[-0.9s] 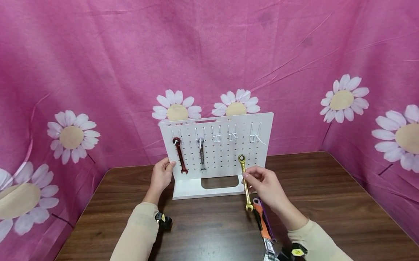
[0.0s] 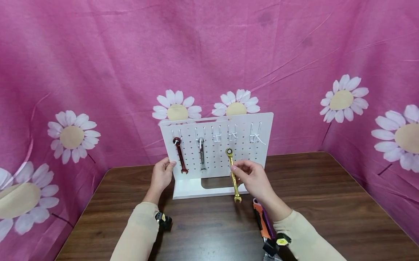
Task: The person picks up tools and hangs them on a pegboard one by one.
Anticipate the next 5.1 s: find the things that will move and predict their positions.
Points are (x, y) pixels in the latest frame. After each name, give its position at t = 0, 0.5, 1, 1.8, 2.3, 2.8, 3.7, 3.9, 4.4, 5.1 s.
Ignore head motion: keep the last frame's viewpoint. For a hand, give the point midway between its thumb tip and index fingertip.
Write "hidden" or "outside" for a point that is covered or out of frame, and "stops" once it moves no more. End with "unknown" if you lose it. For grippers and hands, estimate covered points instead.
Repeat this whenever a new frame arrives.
gold combination wrench: (234, 175) (230, 172) (225, 169) (221, 164) (220, 157) (219, 152) stops
right hand: (235, 169) (232, 167) (227, 163) (223, 158) (222, 153) (224, 153) (241, 164) (245, 166) (253, 172) (261, 183)

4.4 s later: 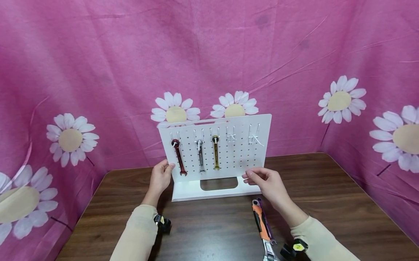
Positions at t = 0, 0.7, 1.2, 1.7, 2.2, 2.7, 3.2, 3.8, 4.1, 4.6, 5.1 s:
right hand: (251, 174) (260, 185) (265, 193) (265, 204) (267, 212) (268, 220) (266, 227) (266, 224) (265, 225) (262, 226) (262, 228)

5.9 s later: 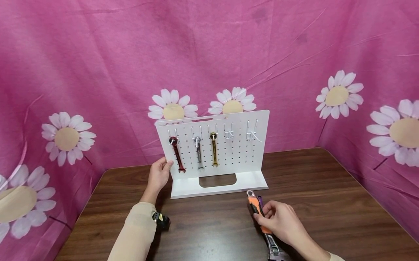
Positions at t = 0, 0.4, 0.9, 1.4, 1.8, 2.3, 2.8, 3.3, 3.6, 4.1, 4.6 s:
orange-handled adjustable wrench: (264, 225) (264, 222) (262, 213) (255, 194) (248, 182) (244, 169) (240, 163) (236, 160) (233, 156) (231, 153) (229, 152)
right hand: (264, 220) (263, 214) (260, 203) (254, 184) (248, 172) (245, 161) (241, 155) (238, 153) (235, 150) (234, 149) (241, 156)

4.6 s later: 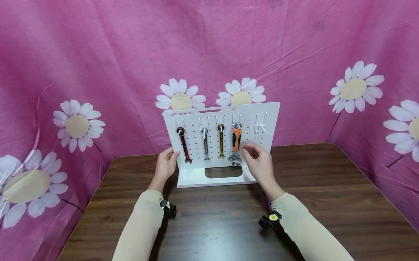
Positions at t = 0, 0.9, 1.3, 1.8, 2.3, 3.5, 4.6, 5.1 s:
purple combination wrench: (269, 207) (269, 207) (269, 207) (269, 207) (269, 207) (269, 210) (272, 209) (271, 199)
right hand: (248, 149) (267, 173) (271, 181) (275, 191) (276, 197) (274, 209) (275, 210) (275, 200)

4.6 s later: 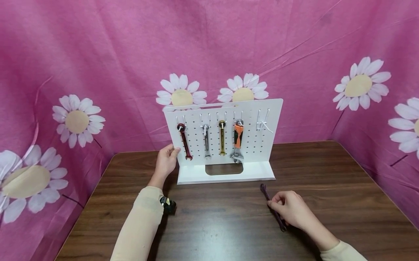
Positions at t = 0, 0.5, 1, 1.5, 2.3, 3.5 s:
purple combination wrench: (273, 207) (272, 197) (274, 188) (274, 176) (275, 161) (267, 148)
right hand: (276, 208) (276, 198) (278, 187) (278, 175) (280, 161) (271, 147)

